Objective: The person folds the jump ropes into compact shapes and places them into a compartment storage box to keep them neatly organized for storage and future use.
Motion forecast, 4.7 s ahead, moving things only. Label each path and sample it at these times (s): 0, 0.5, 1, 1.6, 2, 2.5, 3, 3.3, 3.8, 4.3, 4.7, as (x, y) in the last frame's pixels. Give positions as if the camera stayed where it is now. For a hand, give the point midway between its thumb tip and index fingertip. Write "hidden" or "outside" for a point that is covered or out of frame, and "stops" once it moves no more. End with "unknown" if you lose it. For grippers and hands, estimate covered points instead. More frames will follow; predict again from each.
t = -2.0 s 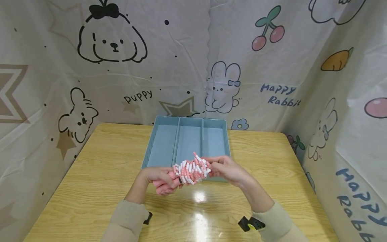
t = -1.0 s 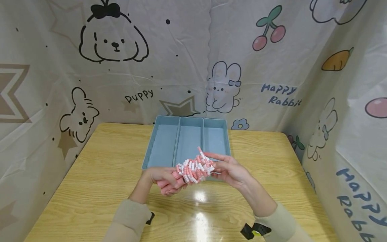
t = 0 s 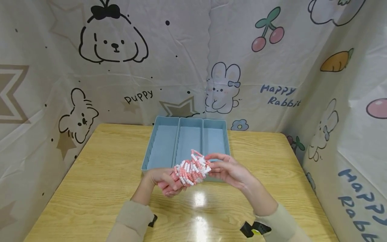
right hand: (207, 160) (206, 163) (207, 164) (207, 158) (207, 162) (209, 165) (211, 171) (211, 171) (204, 160) (207, 163) (207, 167)

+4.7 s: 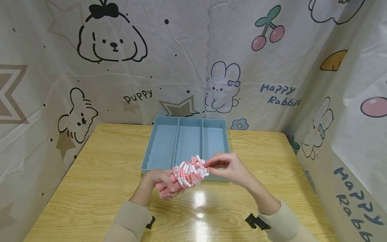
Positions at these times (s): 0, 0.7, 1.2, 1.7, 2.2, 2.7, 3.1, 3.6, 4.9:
right hand: (206, 167) (206, 170) (205, 172) (207, 168) (203, 164) (203, 160) (202, 159) (201, 163) (208, 167)

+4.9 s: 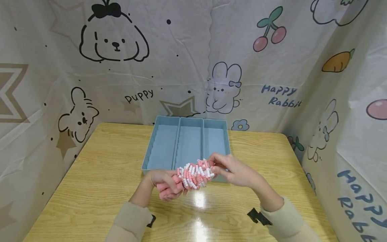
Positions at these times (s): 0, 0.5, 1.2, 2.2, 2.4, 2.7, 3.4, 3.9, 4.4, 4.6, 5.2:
pink and white beaded jump rope: (187, 178) (188, 176) (189, 174) (188, 173) (187, 174) (187, 173) (187, 170) (189, 159) (190, 147) (191, 143) (192, 143)
left hand: (182, 190) (182, 188) (183, 186) (182, 185) (182, 185) (182, 185) (185, 182) (188, 171) (193, 159) (194, 155) (196, 153)
right hand: (210, 167) (209, 162) (211, 159) (209, 153) (206, 157) (203, 159) (204, 153) (216, 137) (222, 136) (224, 138) (227, 144)

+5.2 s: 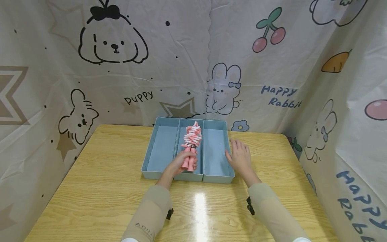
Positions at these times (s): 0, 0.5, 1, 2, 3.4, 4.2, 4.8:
left hand: (196, 154) (196, 153) (196, 152) (197, 156) (194, 156) (193, 155) (188, 154)

